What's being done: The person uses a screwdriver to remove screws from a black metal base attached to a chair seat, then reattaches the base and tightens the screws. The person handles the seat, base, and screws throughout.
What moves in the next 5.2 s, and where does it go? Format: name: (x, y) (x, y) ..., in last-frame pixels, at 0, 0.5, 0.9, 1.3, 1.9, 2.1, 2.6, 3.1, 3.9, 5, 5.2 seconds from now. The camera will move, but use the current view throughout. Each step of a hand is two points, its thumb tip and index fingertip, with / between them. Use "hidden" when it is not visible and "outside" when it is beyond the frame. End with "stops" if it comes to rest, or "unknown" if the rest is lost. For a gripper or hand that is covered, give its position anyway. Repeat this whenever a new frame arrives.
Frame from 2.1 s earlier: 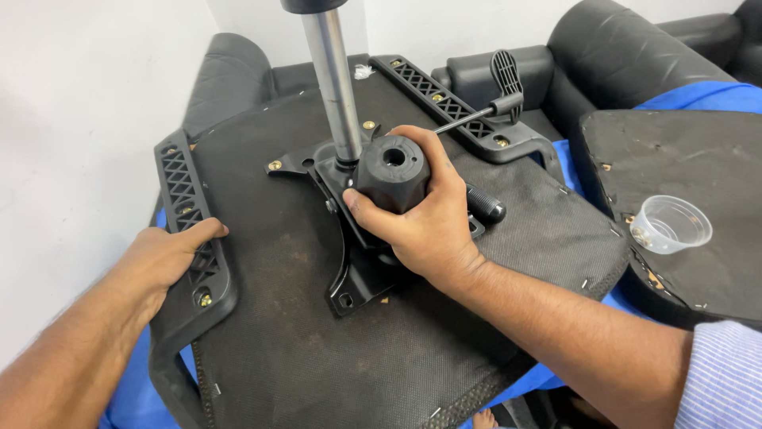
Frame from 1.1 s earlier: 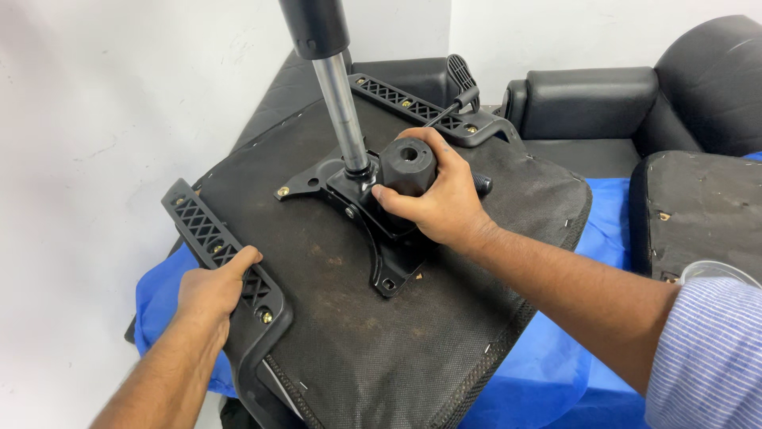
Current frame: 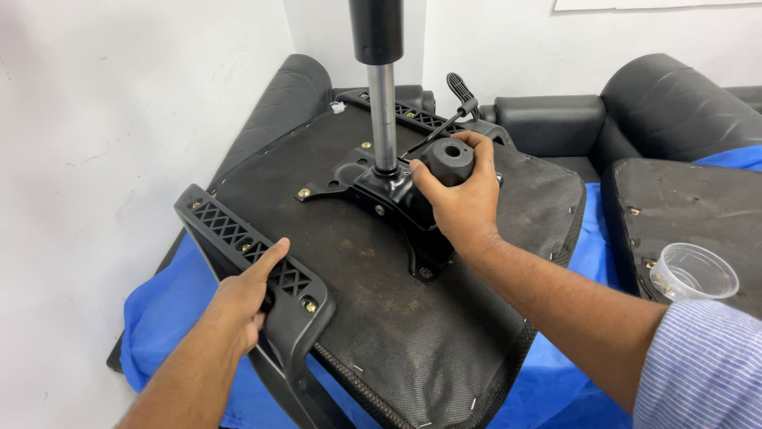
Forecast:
black office chair seat with armrests and base attached: (381, 226) (374, 224) (363, 229) (363, 229) (370, 231) (372, 230) (365, 224) (367, 204) (381, 210) (391, 213) (394, 216)
left hand: (284, 245)/(277, 271) (270, 246)/(289, 266) (259, 244)/(288, 272) (216, 218)/(260, 243) (221, 200)/(255, 223) (219, 200)/(256, 213) (191, 210)/(222, 208) (198, 273)/(225, 265) (225, 298)/(253, 305) (239, 270)/(252, 303) (240, 276)/(253, 305)
right hand: (414, 167)/(452, 143) (423, 164)/(457, 150) (425, 162)/(466, 155) (433, 157)/(470, 157) (429, 157)/(486, 158) (441, 158)/(489, 155) (446, 148)/(483, 144) (426, 101)/(456, 85) (428, 133)/(448, 118) (453, 163)/(468, 154) (455, 166)/(471, 158)

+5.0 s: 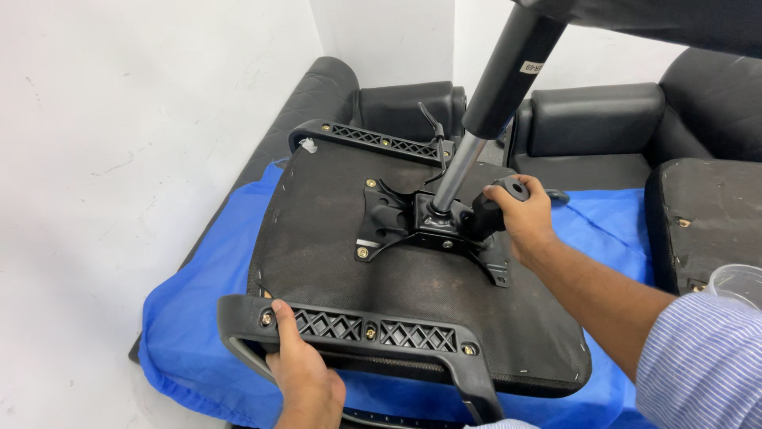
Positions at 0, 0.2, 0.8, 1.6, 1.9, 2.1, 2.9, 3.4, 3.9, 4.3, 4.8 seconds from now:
black office chair seat with armrests and base attached: (423, 244) (425, 247) (427, 247) (422, 242) (425, 245) (425, 250) (410, 254) (414, 249) (420, 257) stops
left hand: (276, 304)/(286, 328) (276, 310)/(287, 329) (276, 309)/(288, 334) (290, 296)/(298, 316) (304, 303)/(322, 316) (310, 308)/(331, 334) (270, 239)/(264, 237) (297, 257)/(282, 259) (306, 250)/(288, 260) (299, 250)/(295, 263) (295, 248)/(294, 263)
right hand: (487, 192)/(503, 181) (489, 195)/(505, 185) (491, 194)/(513, 188) (480, 204)/(536, 184) (483, 209)/(547, 189) (482, 222)/(549, 203) (437, 241)/(486, 238) (484, 224)/(521, 234) (502, 208)/(532, 223) (501, 207)/(541, 219) (501, 204)/(541, 211)

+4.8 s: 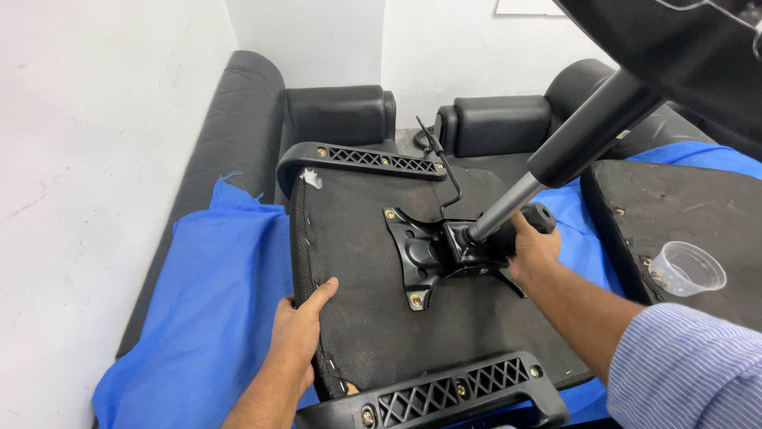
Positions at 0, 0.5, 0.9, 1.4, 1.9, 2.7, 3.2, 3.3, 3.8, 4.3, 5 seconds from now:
black office chair seat with armrests and base attached: (450, 269) (448, 269) (447, 269) (433, 264) (429, 272) (456, 245) (442, 247) (440, 248) (443, 251) (438, 255) (415, 253)
left hand: (332, 280)/(314, 295) (325, 282)/(321, 289) (320, 283)/(321, 287) (308, 310)/(305, 306) (298, 341)/(298, 334) (388, 378)/(377, 355) (477, 389)/(429, 382) (481, 389)/(433, 384) (489, 377)/(446, 385) (469, 375)/(449, 386) (454, 392)/(452, 387)
right hand: (509, 210)/(537, 213) (516, 208)/(540, 214) (517, 204)/(539, 210) (496, 189)/(513, 192) (485, 177)/(515, 189) (462, 123)/(468, 128) (404, 126)/(414, 119) (400, 127)/(409, 118) (408, 140)/(409, 133) (422, 131)/(421, 135) (505, 202)/(536, 183)

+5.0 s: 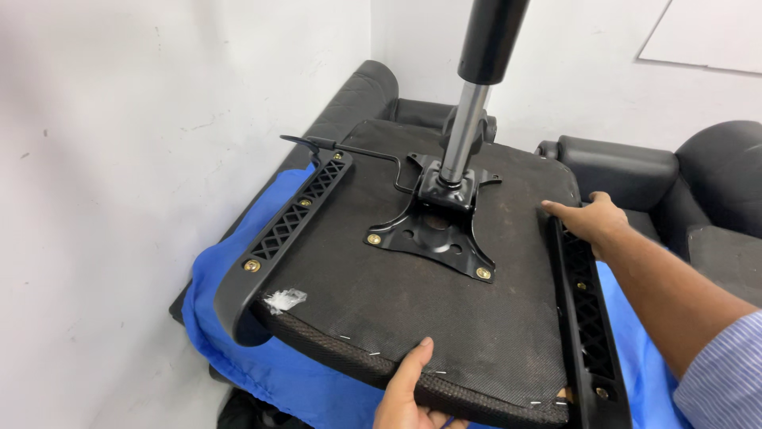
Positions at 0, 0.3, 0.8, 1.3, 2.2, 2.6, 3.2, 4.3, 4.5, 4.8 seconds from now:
black office chair seat with armrests and base attached: (437, 226) (444, 226) (443, 233) (431, 242) (439, 215) (423, 197) (423, 204) (413, 201) (414, 208) (412, 211)
left hand: (422, 344)/(431, 358) (425, 344)/(432, 375) (428, 357)/(425, 365) (300, 228)/(281, 252) (305, 222)/(297, 240) (302, 226)/(295, 240) (300, 219)/(306, 249) (290, 220)/(297, 255) (291, 228)/(289, 263) (292, 233)/(300, 262)
right hand: (547, 208)/(593, 203) (549, 216)/(598, 208) (544, 237)/(604, 230) (538, 242)/(575, 264) (540, 196)/(557, 214) (506, 165)/(526, 177) (499, 181)/(524, 188) (564, 159)/(641, 166) (570, 167)/(637, 186) (604, 210)/(651, 214)

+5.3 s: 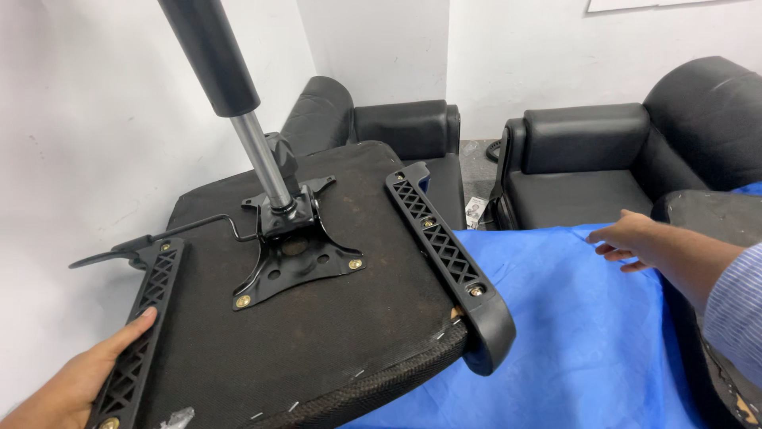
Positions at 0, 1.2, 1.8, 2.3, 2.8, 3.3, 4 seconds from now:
black office chair seat with armrests and base attached: (292, 253) (281, 238) (290, 232) (297, 225) (299, 230) (292, 231) (309, 231)
left hand: (147, 315)/(157, 361) (160, 290)/(164, 319) (162, 294)/(186, 308) (161, 304)/(176, 332) (160, 317)/(182, 347) (186, 361)/(133, 339) (119, 419)/(127, 374)
right hand: (589, 241)/(626, 213) (239, 157)/(303, 132) (258, 134)/(275, 147) (254, 138)/(265, 146) (256, 146)/(268, 150) stops

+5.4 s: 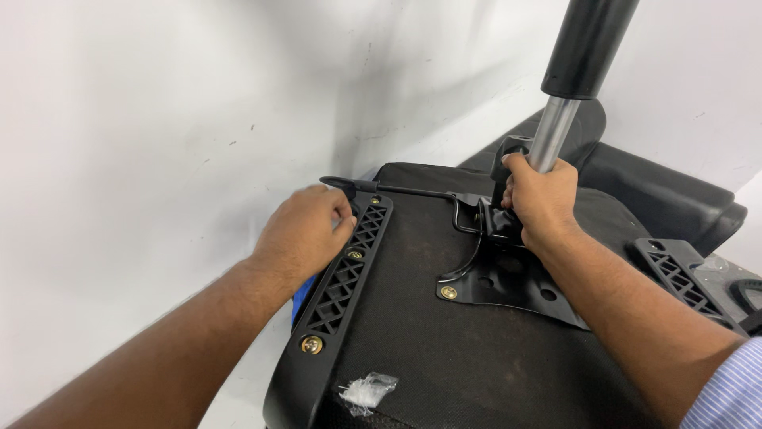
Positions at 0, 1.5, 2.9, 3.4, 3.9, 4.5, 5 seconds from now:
black office chair seat with armrests and base attached: (502, 265) (496, 269) (486, 257) (489, 270) (501, 280) (492, 279) (490, 277)
left hand: (353, 221)/(345, 224) (454, 212)/(457, 222) (446, 193)/(459, 208) (451, 197)/(464, 216) (454, 201)/(465, 225) (451, 199)/(461, 222) (451, 198)/(465, 212)
right hand: (505, 159)/(514, 169) (522, 167)/(539, 149) (489, 212)/(504, 216) (485, 237)/(567, 215) (616, 310)/(695, 297) (658, 313)/(655, 356) (671, 314)/(632, 341)

